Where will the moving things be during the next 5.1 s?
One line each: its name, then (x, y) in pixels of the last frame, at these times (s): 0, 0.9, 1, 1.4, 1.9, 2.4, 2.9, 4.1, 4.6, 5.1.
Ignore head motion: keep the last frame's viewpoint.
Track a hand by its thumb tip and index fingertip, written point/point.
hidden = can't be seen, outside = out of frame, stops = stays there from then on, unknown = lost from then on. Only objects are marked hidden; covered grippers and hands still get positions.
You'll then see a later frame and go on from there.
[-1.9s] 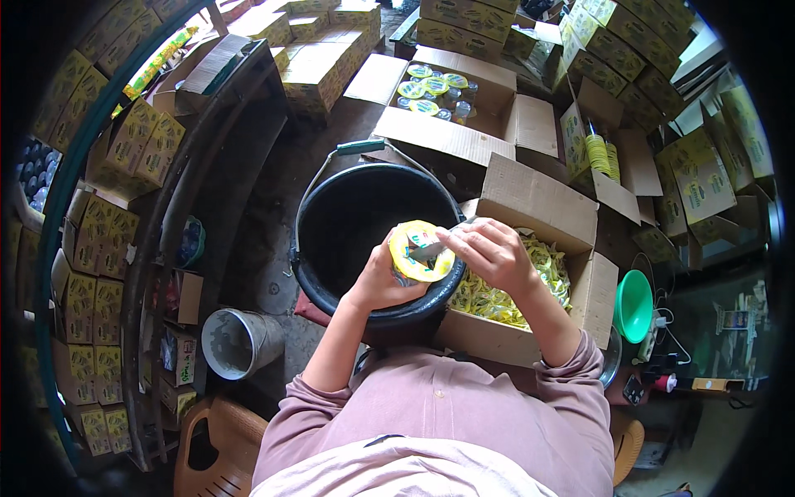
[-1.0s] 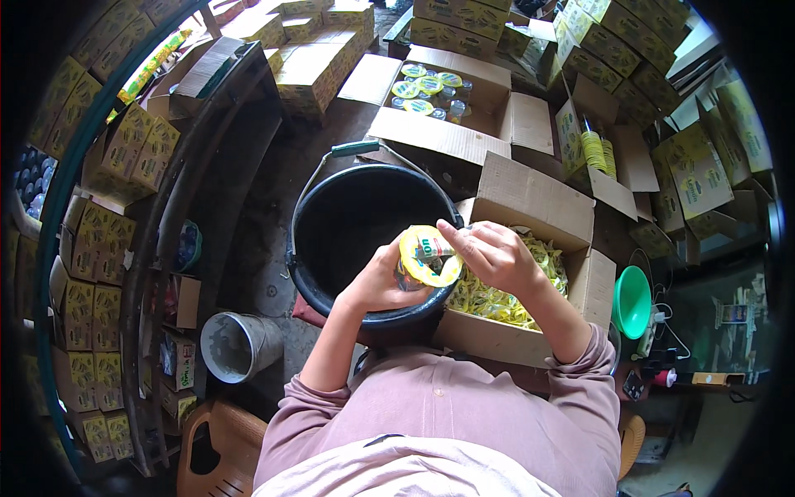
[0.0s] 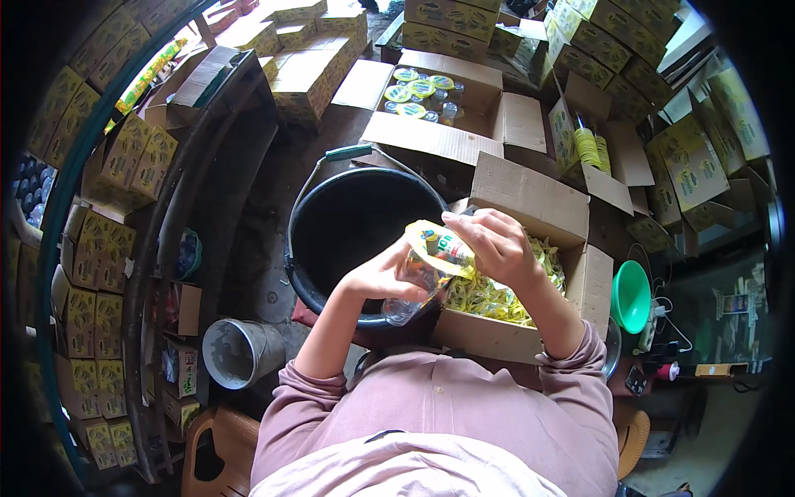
clear plastic cup with yellow rim: (425, 271) (439, 263) (439, 265) (445, 259) (446, 250) (455, 264) (450, 285) (459, 262) (462, 281) (464, 277)
small metal blade: (465, 215) (447, 255) (448, 258) (451, 250) (459, 243) (466, 252) (468, 263) (474, 257) (479, 266) (527, 241)
yellow printed lid film: (445, 247) (456, 262) (459, 264) (460, 254) (462, 250) (473, 260) (478, 275) (475, 265) (476, 279) (462, 275)
left hand: (426, 296)/(441, 239) (440, 304)/(454, 259) (437, 309)/(454, 270) (436, 303)/(454, 247) (451, 279)/(443, 228) (457, 299)/(464, 247) (451, 324)/(468, 311) (460, 308)/(467, 235) (458, 324)/(479, 280) (458, 321)/(483, 275)
right hand: (458, 240)/(446, 214) (467, 245)/(453, 217) (467, 247)/(455, 218) (474, 245)/(461, 214) (481, 238)/(469, 206) (484, 245)/(474, 216) (479, 251)/(473, 228) (485, 245)/(478, 222) (483, 258)/(478, 236) (533, 240)/(539, 231)

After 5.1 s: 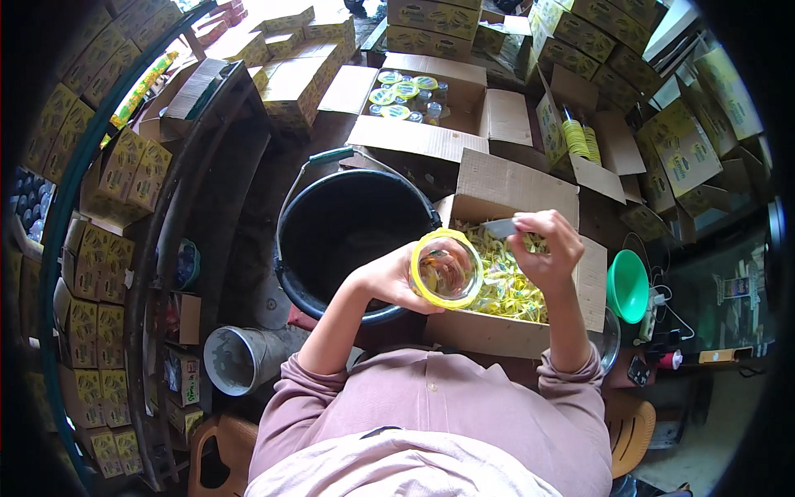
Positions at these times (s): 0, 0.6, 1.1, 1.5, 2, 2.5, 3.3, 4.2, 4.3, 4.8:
clear plastic cup with yellow rim: (445, 270) (432, 277) (430, 271) (432, 257) (458, 281) (451, 267) (412, 243) (429, 267) (432, 266) (420, 251)
small metal blade: (499, 229) (470, 269) (454, 290) (444, 302) stops
yellow printed lid film: (443, 268) (426, 264) (421, 261) (434, 269) (450, 278) (466, 288) hidden hidden hidden (496, 256)
left hand: (441, 314)/(464, 267) (436, 299)/(443, 243) (429, 296)/(441, 247) (426, 290)/(446, 212) (440, 296)/(475, 221) (442, 291)/(456, 214) (427, 274)/(426, 226) (422, 283)/(436, 246) (421, 282)/(435, 246) (422, 271)/(425, 228)
right hand: (515, 230)/(519, 220) (448, 302)/(454, 280) (442, 299)/(448, 278) (459, 311)/(476, 266) (437, 311)/(458, 289) (484, 298)/(484, 295) (447, 294)/(454, 274) (414, 308)/(426, 268) (419, 301)/(427, 268) (514, 270)/(514, 263)

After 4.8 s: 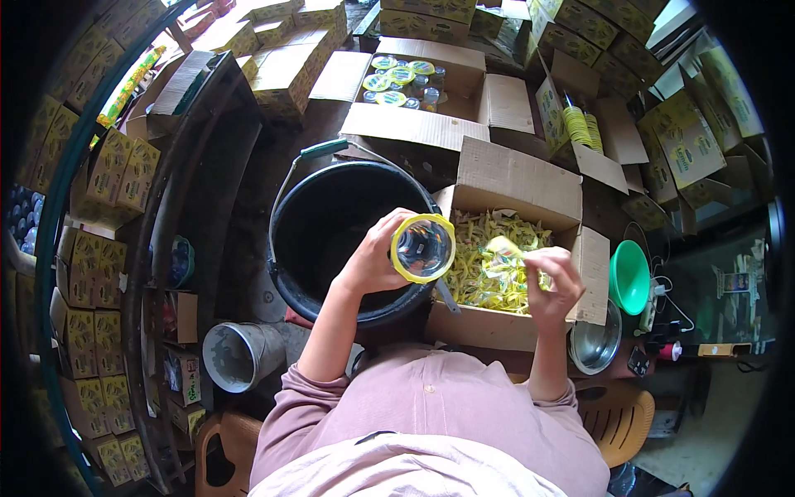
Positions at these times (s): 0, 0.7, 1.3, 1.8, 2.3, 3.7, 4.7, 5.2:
clear plastic cup with yellow rim: (422, 248) (413, 241) (410, 237) (412, 241) (414, 247) (413, 247) (418, 257) (417, 244)
small metal blade: (446, 296) (444, 290) (478, 229) (445, 219) (442, 217) (450, 235) (447, 226) (453, 222)
left hand: (425, 270)/(428, 225) (428, 271)/(424, 223) (433, 260)/(415, 214) (434, 266)/(417, 215) (434, 271)/(423, 220) (431, 278)/(421, 220) (429, 290)/(429, 236) (435, 278)/(418, 218)
right hand: (521, 269)/(522, 262) (443, 293)/(448, 271) (476, 245)/(482, 235) (450, 236)/(452, 226) (451, 233)/(453, 222) (451, 249)/(457, 241) (454, 244)/(456, 232) (454, 241)/(457, 226)

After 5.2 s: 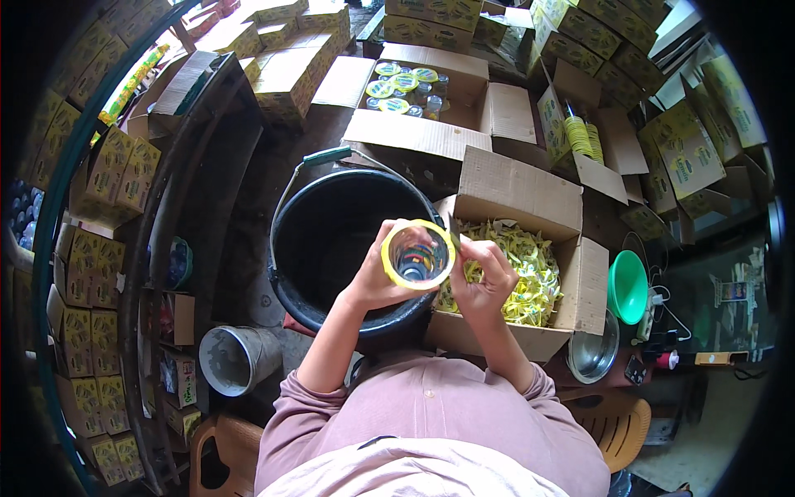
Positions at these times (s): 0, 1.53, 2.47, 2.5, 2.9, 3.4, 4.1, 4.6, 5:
clear plastic cup with yellow rim: (417, 255) (419, 248) (479, 277) (482, 280) (516, 296) (549, 294) (560, 298) (555, 300) (553, 301)
small metal blade: (455, 235) (464, 249) (531, 277) (533, 280) (564, 302) (590, 306) (591, 300) (588, 290) (587, 293)
left hand: (435, 288)/(419, 229) (439, 282)/(419, 225) (492, 314)/(494, 265) (495, 315)/(497, 267) (524, 327)/(529, 275) (556, 323)/(554, 273) (566, 330)/(552, 273) (560, 331)/(544, 276) (556, 330)/(542, 276)
right hand: (454, 252)/(458, 238) (458, 263)/(472, 250) (518, 289)/(538, 279) (520, 293)/(539, 283) (550, 315)/(571, 308) (578, 318)/(595, 311) (578, 311)/(596, 303) stops

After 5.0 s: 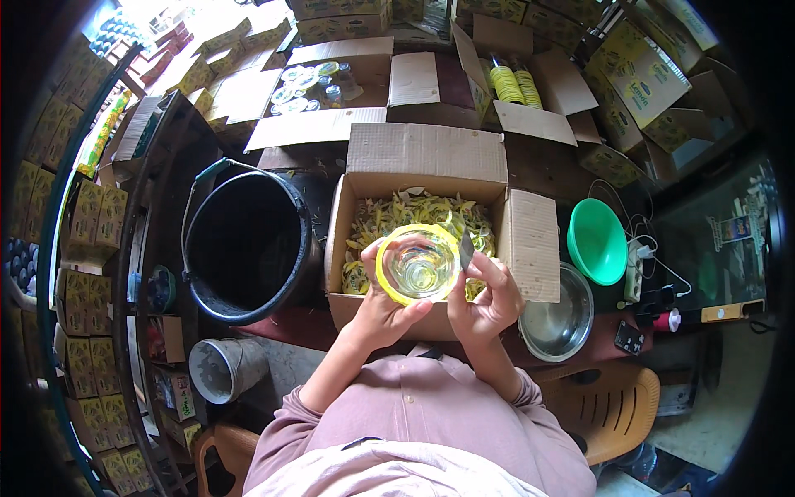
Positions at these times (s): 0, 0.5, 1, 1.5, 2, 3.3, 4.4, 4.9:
small metal blade: (466, 248) (469, 246) (468, 243) (463, 233) (460, 247) (462, 244) (464, 251) (464, 243)
left hand: (436, 302)/(393, 237) (438, 304)/(407, 239) (432, 301)/(422, 241) (406, 288)/(415, 233) (436, 291)/(418, 232) (436, 300)/(424, 239) (447, 287)/(424, 229) (442, 294)/(426, 234)
right hand: (456, 271)/(471, 254) (462, 266)/(474, 248) (464, 264)/(475, 245) (460, 257)/(472, 230) (458, 269)/(468, 247) (463, 267)/(471, 245) (458, 270)/(469, 252) (463, 265)/(473, 245)

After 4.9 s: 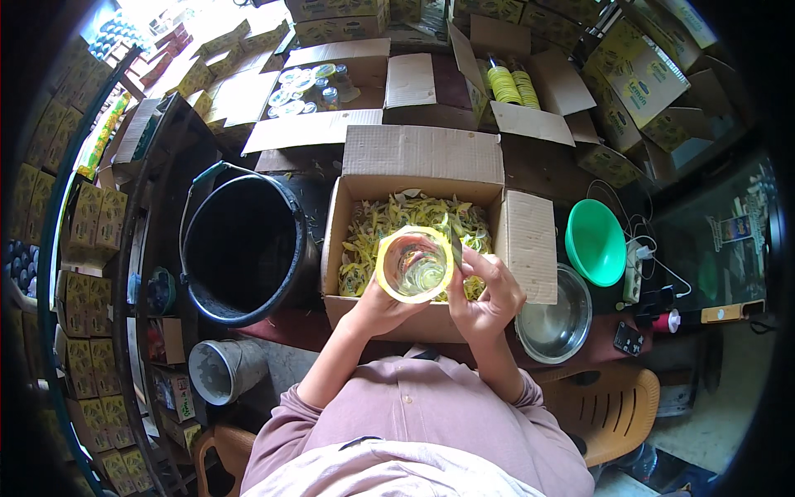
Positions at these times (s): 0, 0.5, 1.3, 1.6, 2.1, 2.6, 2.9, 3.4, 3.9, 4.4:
left hand: (435, 297)/(419, 237) (432, 302)/(421, 237) (430, 314)/(431, 246) (439, 299)/(426, 238) (436, 304)/(426, 242) (435, 308)/(429, 245) (437, 315)/(438, 255) (435, 285)/(419, 225) (435, 292)/(423, 234) (437, 299)/(428, 236)

